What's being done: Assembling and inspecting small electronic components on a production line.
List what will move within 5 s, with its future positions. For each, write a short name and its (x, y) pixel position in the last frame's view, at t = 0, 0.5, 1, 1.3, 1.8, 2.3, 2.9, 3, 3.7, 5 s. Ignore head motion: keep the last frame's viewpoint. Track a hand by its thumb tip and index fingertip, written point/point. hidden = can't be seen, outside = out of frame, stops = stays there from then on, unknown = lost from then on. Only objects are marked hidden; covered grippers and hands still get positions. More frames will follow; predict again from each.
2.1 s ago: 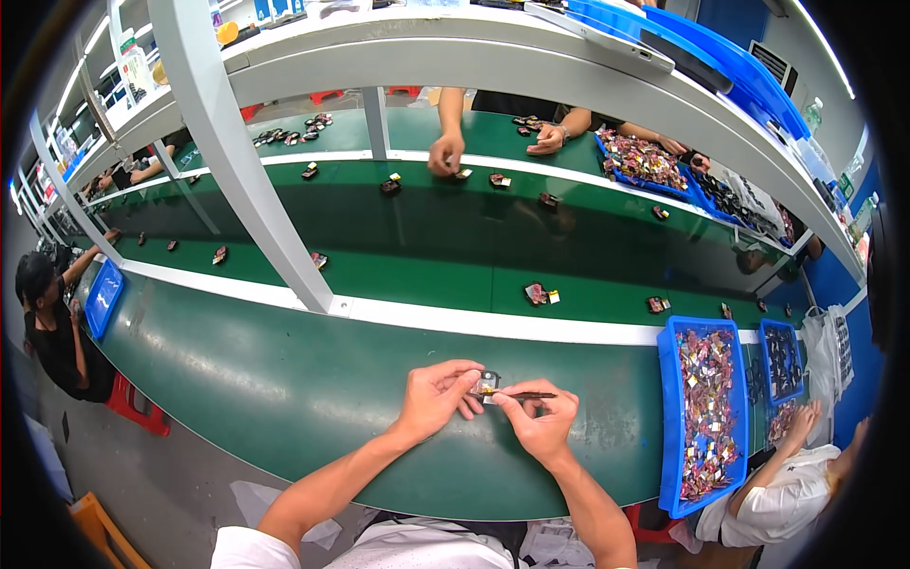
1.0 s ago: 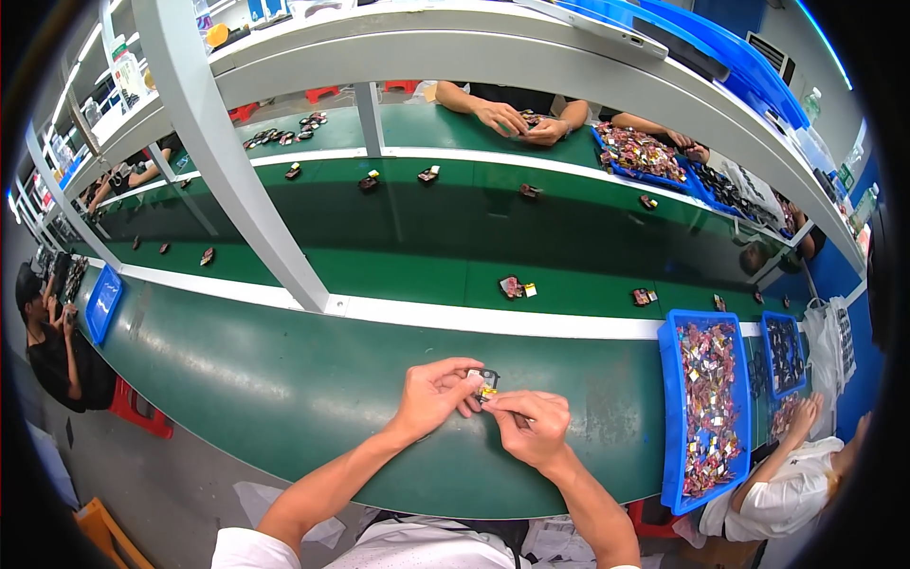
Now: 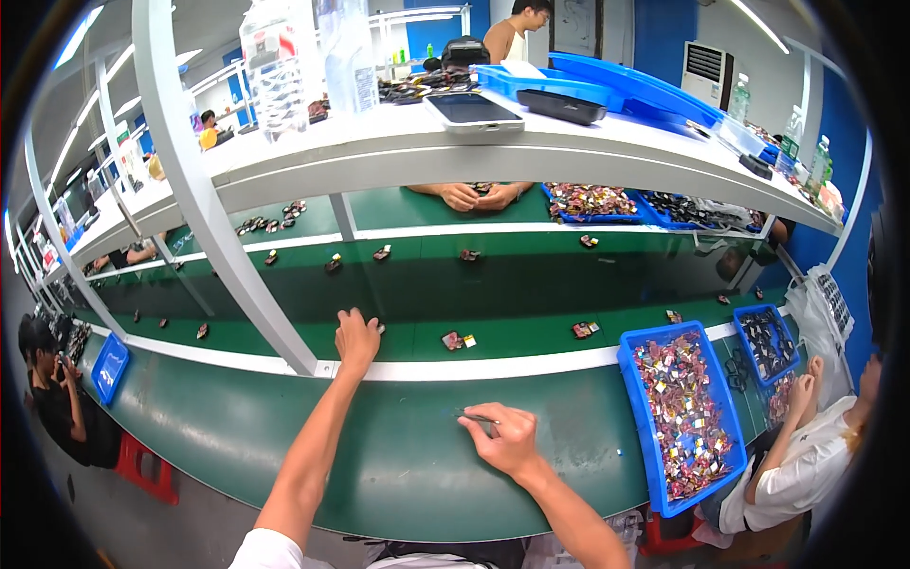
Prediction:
small black electronic module with battery: (383, 367) (344, 326) stops
small black electronic module with battery: (456, 341) (450, 343) (424, 404) (420, 412) (418, 413) (423, 412) (433, 413) stops
left hand: (372, 319)/(360, 319) (447, 336)/(436, 337) (430, 405)/(432, 401) (437, 413)/(438, 410) (436, 416)/(435, 412) (439, 418)/(440, 411) stops

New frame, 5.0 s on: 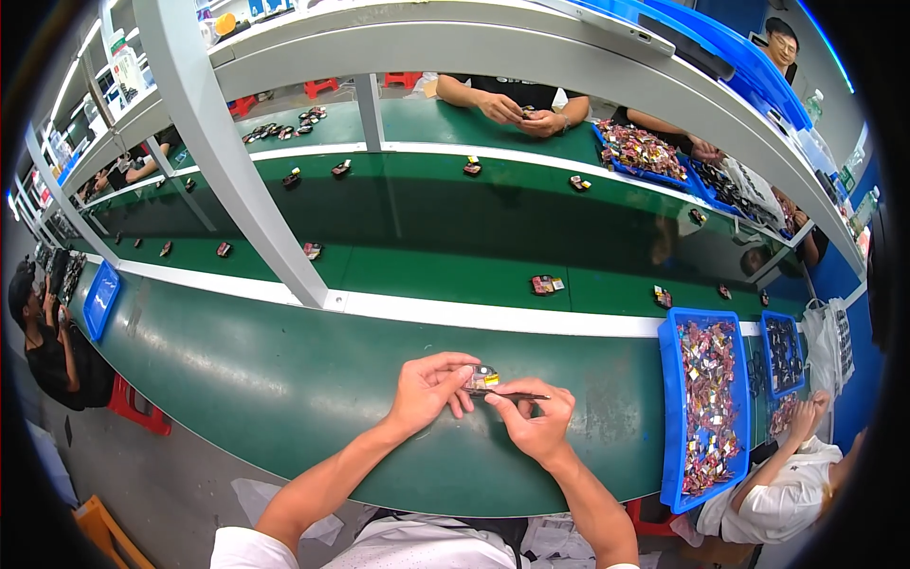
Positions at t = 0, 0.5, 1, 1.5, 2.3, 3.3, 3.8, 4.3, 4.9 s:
black tweezers: (518, 395) (517, 398) (512, 407) (509, 410) (507, 392) (496, 381) (491, 388) (518, 376) (516, 384)
small black electronic module with battery: (482, 380) (485, 381) (481, 383) (480, 385) (458, 334) (368, 260) stops
small black electronic module with battery: (546, 284) (546, 284) (546, 284) (546, 284) (546, 284) (491, 285) (507, 378) (486, 365) (480, 370)
left hand: (466, 369)/(477, 363) (472, 376)/(481, 365) (473, 376)/(478, 368) (472, 377)/(476, 371) (444, 321)/(446, 319) (445, 262)/(436, 265) (432, 337)/(435, 341) (456, 351)/(459, 350) (469, 363)/(472, 356)
right hand: (491, 394)/(501, 388) (492, 395)/(500, 391) (489, 399)/(492, 400) (486, 401)/(489, 403) (493, 388)/(500, 385) (484, 377)/(492, 372) (479, 384)/(488, 379) (498, 380)/(505, 378) (496, 384)/(506, 376)

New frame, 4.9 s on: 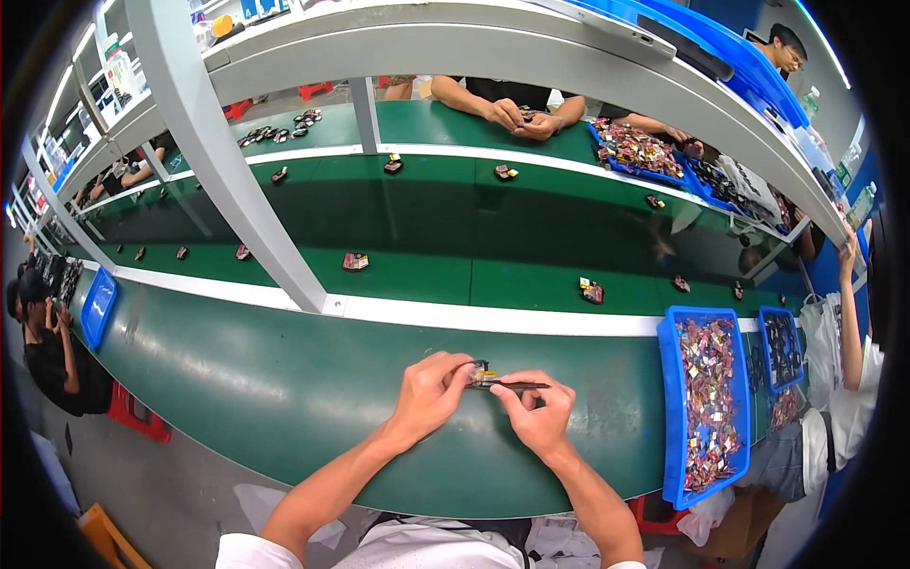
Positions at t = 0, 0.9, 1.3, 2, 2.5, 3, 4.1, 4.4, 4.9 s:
black tweezers: (516, 385) (518, 383) (517, 383) (531, 372) (531, 371) (534, 370) (532, 378) (523, 382) (525, 380)
right hand: (496, 386)/(506, 378) (499, 385)/(509, 377) (498, 385)/(510, 376) (509, 377)/(515, 372) (511, 378)/(516, 371) (514, 376)/(519, 370) (510, 380)/(520, 374) (501, 384)/(513, 375) (504, 384)/(514, 377)

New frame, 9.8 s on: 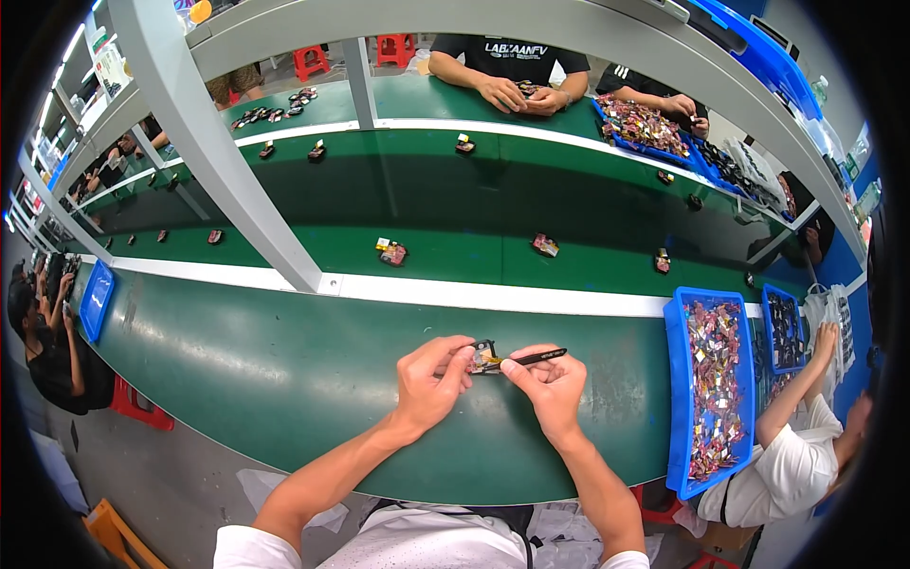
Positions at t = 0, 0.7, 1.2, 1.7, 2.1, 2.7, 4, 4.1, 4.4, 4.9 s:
black tweezers: (532, 358) (532, 361) (539, 361) (531, 365) (530, 366) (534, 360) (528, 382) (528, 383) (518, 399) (517, 398)
left hand: (467, 350)/(471, 342) (470, 349)/(475, 345) (474, 350)/(484, 352) (480, 360)/(489, 358) (482, 364)/(492, 353) (483, 369)/(492, 352) (481, 358)/(487, 342) (480, 358)/(486, 342) (478, 356)/(483, 345) (483, 359)/(483, 349)
right hand: (507, 364)/(513, 357) (507, 365)/(514, 361) (511, 367)/(520, 361) (509, 371)/(517, 366) (508, 369)/(516, 364) (510, 367)/(517, 359) (503, 378)/(510, 374) (503, 378)/(509, 376) (497, 383)/(498, 387) (498, 382)/(497, 386)

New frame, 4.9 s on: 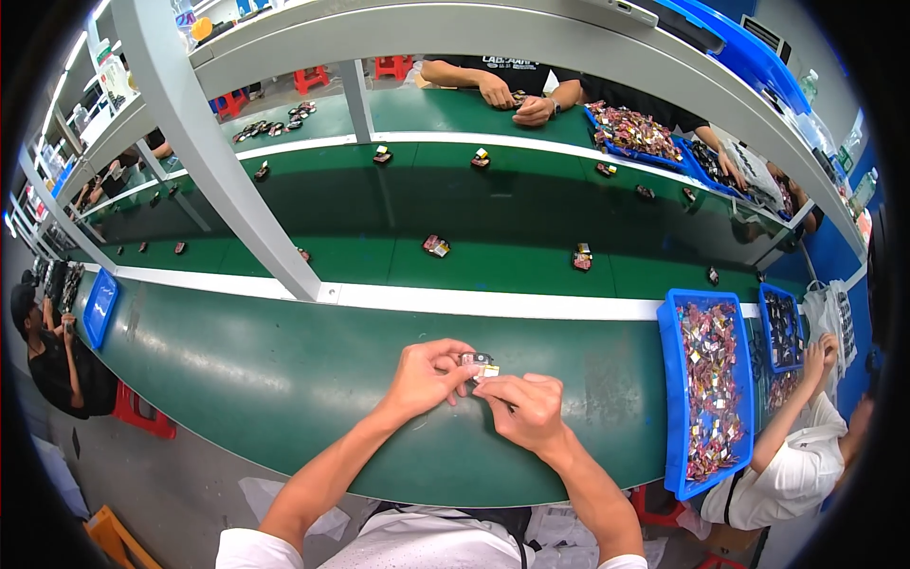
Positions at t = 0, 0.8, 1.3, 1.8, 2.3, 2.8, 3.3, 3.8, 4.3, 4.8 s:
black tweezers: (506, 404) (533, 361) (532, 358) (516, 366) (519, 368) (504, 389) (512, 377) (512, 380) (521, 378) (529, 369)
small black electronic module with battery: (479, 368) (487, 320) (449, 268) stops
small black electronic module with battery: (435, 246) (435, 246) (410, 247) (397, 248) (453, 328) (465, 360) stops
small black electronic module with battery: (304, 256) (304, 256) (304, 256) (304, 256) (304, 256) (304, 256) (267, 254) (264, 251) (251, 295) (334, 377)
left hand: (473, 366)/(474, 356) (478, 318)/(475, 314) (438, 232)/(423, 230) (397, 237)/(387, 236) (455, 305)/(450, 302) (296, 299)/(302, 302) (277, 251)/(260, 262) (269, 250)/(262, 261) (250, 299)/(248, 306) (320, 381)/(320, 377)
right hand: (488, 388)/(485, 392) (515, 356)/(524, 354) (515, 355)/(525, 351) (500, 364)/(509, 360) (501, 367)/(511, 363) (488, 388)/(496, 385) (498, 380)/(505, 375) (499, 381)/(506, 378) (504, 379)/(513, 375) (511, 368)/(519, 363)

